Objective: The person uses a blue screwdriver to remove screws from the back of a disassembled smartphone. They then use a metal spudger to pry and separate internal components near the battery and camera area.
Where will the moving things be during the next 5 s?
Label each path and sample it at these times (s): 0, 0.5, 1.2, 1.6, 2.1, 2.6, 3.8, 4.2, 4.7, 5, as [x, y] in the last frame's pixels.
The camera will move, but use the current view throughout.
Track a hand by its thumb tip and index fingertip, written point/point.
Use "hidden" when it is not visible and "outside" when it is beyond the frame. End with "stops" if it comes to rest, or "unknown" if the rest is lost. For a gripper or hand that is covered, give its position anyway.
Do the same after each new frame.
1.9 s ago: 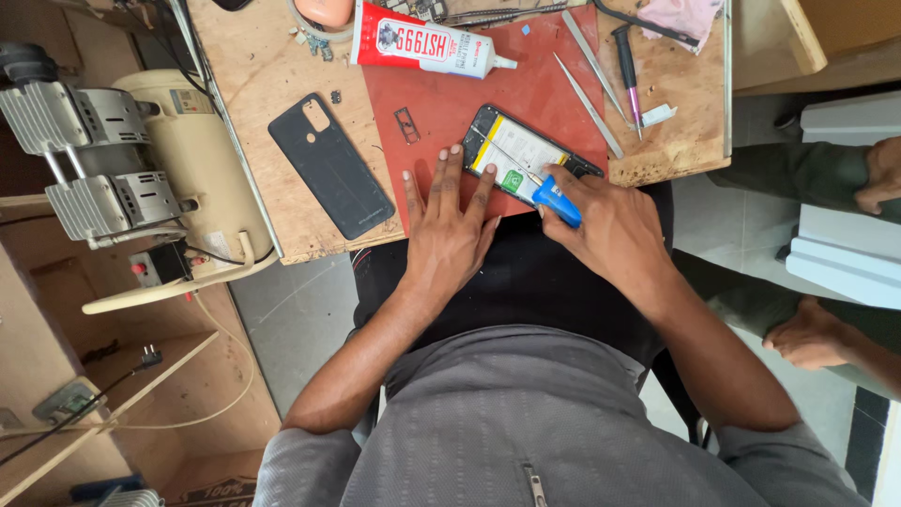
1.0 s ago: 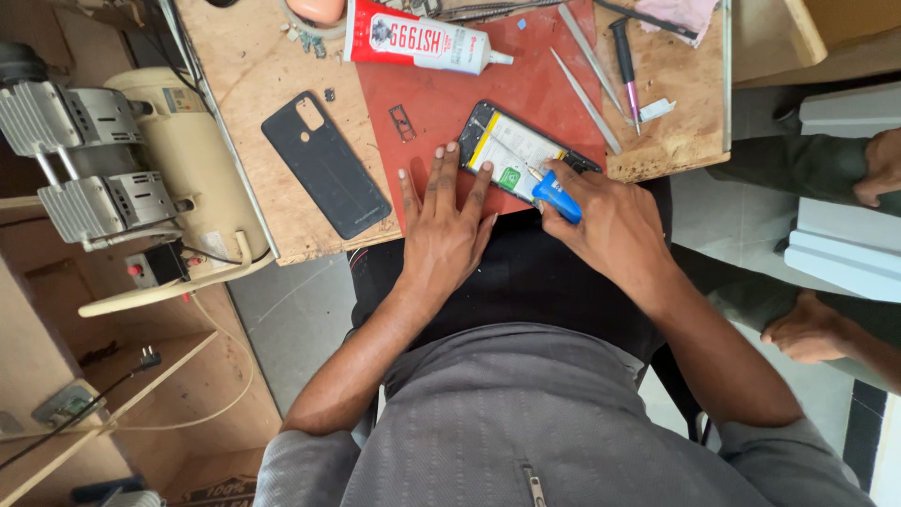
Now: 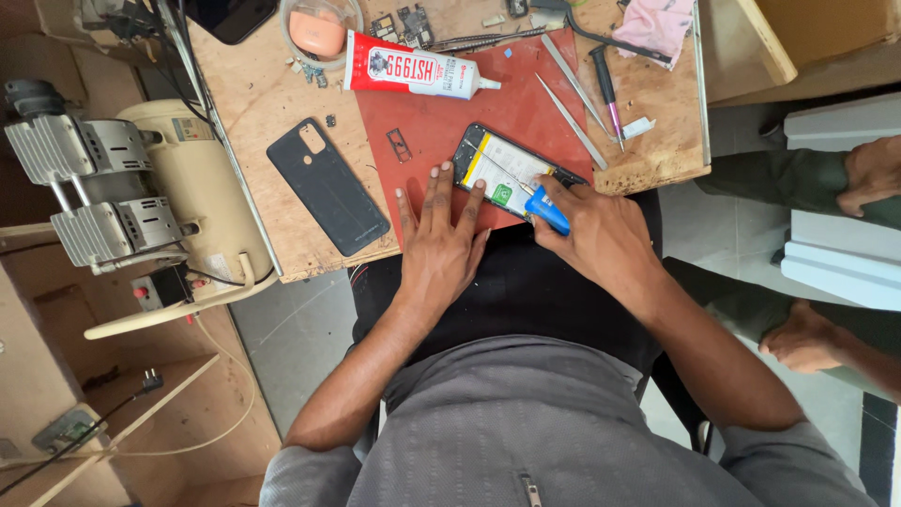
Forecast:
right hand: [539, 222]/[541, 178] [536, 224]/[540, 182] [536, 222]/[541, 177] [536, 216]/[541, 172] [529, 227]/[529, 183] stops

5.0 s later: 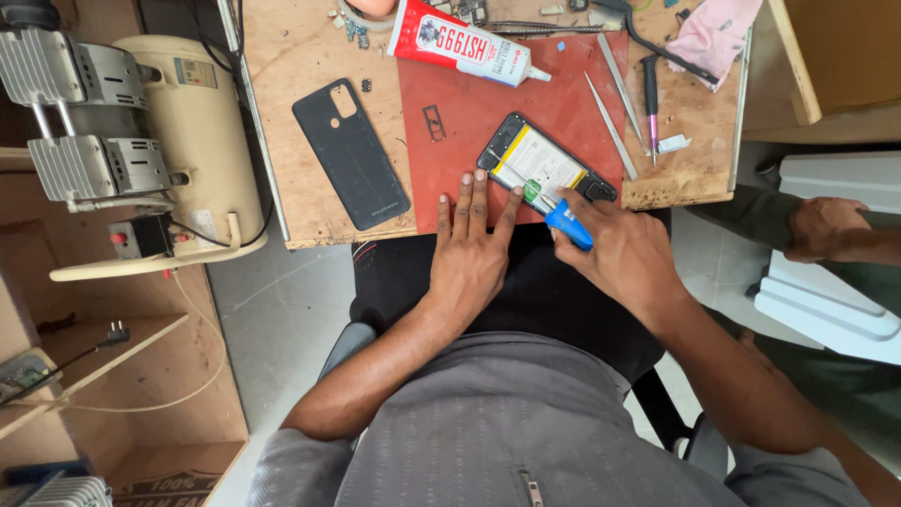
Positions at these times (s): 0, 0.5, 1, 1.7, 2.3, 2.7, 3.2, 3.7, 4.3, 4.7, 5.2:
blue-handled screwdriver: [558, 214] [554, 219] [589, 225] [542, 222] [549, 219] [543, 220] [549, 212] [547, 216] stops
opened smartphone with exposed battery: [545, 168] [543, 168] [590, 176] [536, 170] stops
left hand: [498, 233]/[515, 186] [499, 236]/[513, 186] [529, 232]/[553, 184] [487, 246]/[504, 188] [481, 248]/[507, 187] [477, 251]/[506, 188] [475, 244]/[503, 187] stops
right hand: [556, 236]/[560, 190] [553, 237]/[557, 194] [585, 242]/[595, 202] [542, 243]/[546, 200] [547, 238]/[548, 194] [547, 238]/[552, 197] [548, 229]/[551, 185] [546, 235]/[549, 191] [548, 240]/[546, 198] stops

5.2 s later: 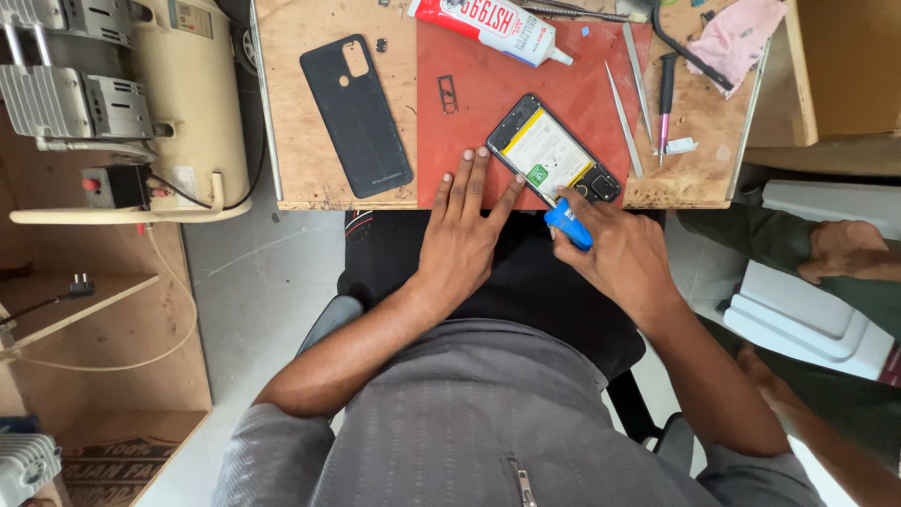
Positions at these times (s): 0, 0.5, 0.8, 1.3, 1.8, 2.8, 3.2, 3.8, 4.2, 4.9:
blue-handled screwdriver: [558, 213] [559, 214] [559, 217] [559, 212] [564, 217] [565, 222] [582, 215] [580, 213] [587, 204] [578, 243]
opened smartphone with exposed battery: [552, 154] [550, 153] [550, 153] [553, 152] [551, 152] [552, 155] [557, 158] [562, 158] [558, 154] [542, 178]
left hand: [480, 228]/[519, 171] [480, 227]/[517, 172] [480, 227]/[512, 175] [481, 227]/[507, 180] [480, 228]/[504, 180] [484, 221]/[497, 167] [495, 171]/[492, 141] [495, 167]/[493, 164] [548, 270]/[548, 256] [531, 240]/[535, 228]
right hand: [555, 232]/[561, 189] [557, 236]/[561, 191] [558, 239]/[565, 192] [557, 233]/[564, 189] [561, 237]/[568, 192] [564, 241]/[570, 197] [581, 235]/[588, 189] [578, 234]/[586, 191] [586, 225]/[596, 183] [584, 255]/[591, 219]

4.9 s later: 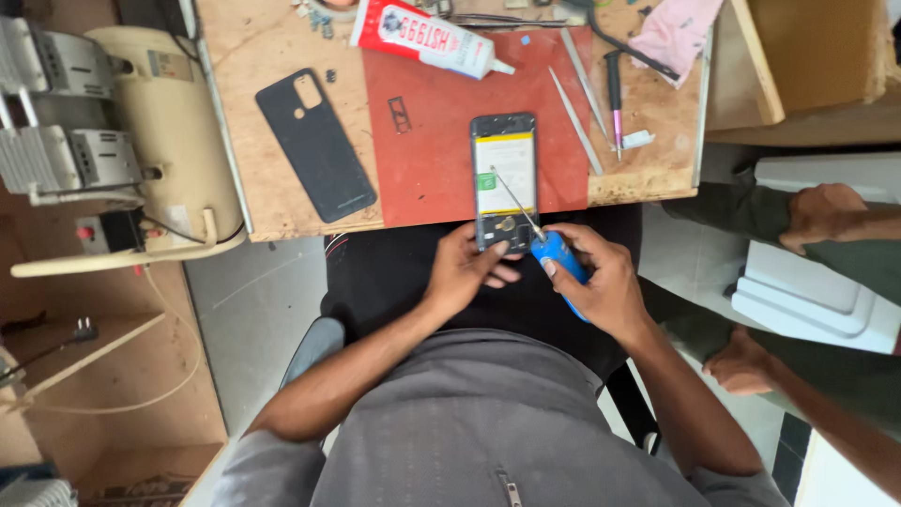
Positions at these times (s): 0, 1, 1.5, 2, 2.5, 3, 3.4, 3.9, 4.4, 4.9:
blue-handled screwdriver: [546, 245] [600, 202] [591, 202] [597, 206] [597, 203] [593, 204] [587, 205] [571, 212] [561, 211] [556, 213]
opened smartphone with exposed battery: [504, 183] [510, 165] [507, 165] [503, 169] [504, 170] [503, 169] [505, 168] [504, 170] stops
left hand: [506, 244]/[510, 232] [464, 234]/[440, 151] [469, 235]/[438, 153] [469, 229]/[435, 160] stops
right hand: [553, 256]/[556, 220] [594, 218]/[614, 178] [584, 218]/[608, 178] [589, 222]/[614, 183] [588, 219]/[612, 178] [584, 221]/[608, 182] [578, 222]/[600, 182] [565, 226]/[583, 188] [558, 228]/[576, 191] [551, 231]/[570, 193]

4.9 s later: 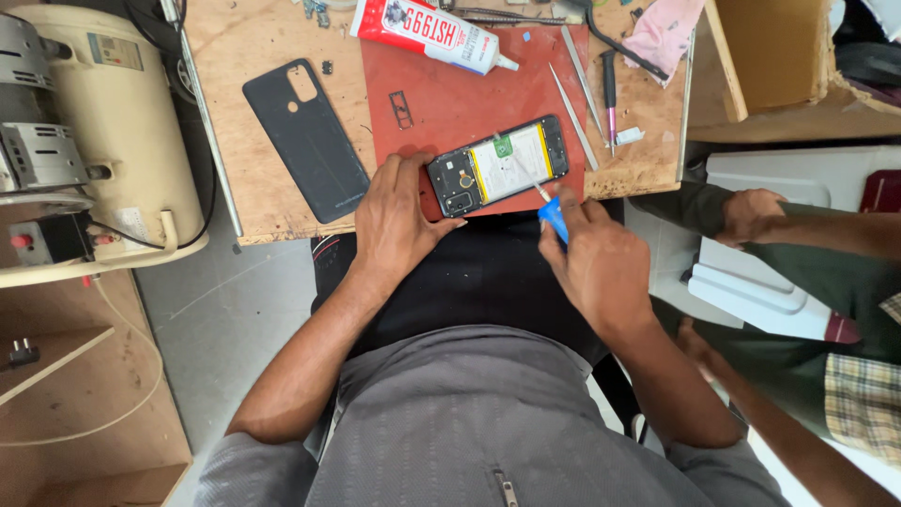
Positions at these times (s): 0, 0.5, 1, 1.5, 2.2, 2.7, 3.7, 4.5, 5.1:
blue-handled screwdriver: [550, 208] [556, 201] [551, 211] [550, 209] [543, 211] [546, 214] [540, 214] [530, 216] [516, 221]
right hand: [547, 226]/[564, 189] [546, 229]/[562, 191] [545, 228]/[562, 190] [545, 229]/[563, 191] [538, 230]/[556, 192] [542, 232]/[560, 192] [534, 232]/[552, 193] [526, 233]/[543, 195] [511, 238]/[528, 201]

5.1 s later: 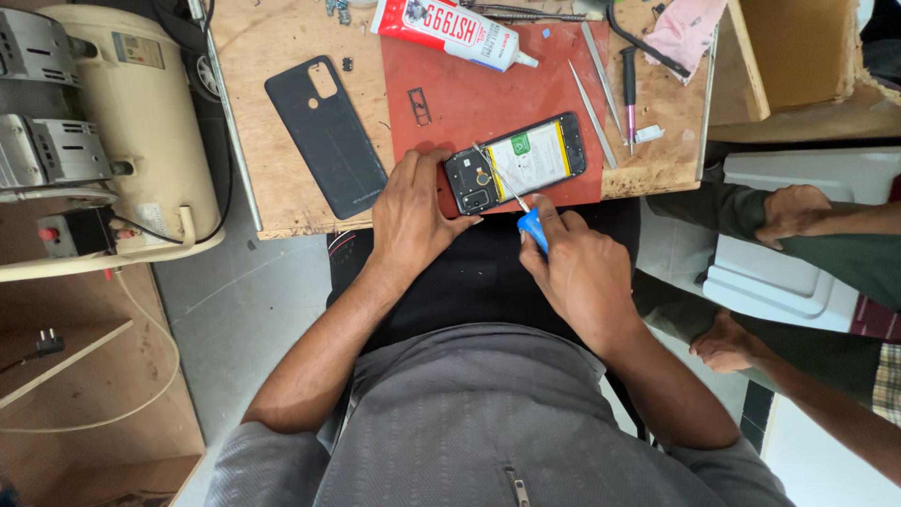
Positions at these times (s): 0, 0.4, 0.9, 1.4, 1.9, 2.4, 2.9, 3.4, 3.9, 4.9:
blue-handled screwdriver: [529, 218] [530, 216] [531, 220] [525, 222] [520, 222] [514, 224] [512, 226] [543, 218] [554, 213] [554, 208]
right hand: [525, 235]/[542, 198] [525, 234]/[541, 197] [527, 239]/[545, 201] [521, 241]/[539, 202] [516, 239]/[533, 203] [509, 242]/[522, 206] [507, 245]/[519, 207] [534, 235]/[552, 196] [547, 228]/[566, 190] [549, 223]/[564, 187]

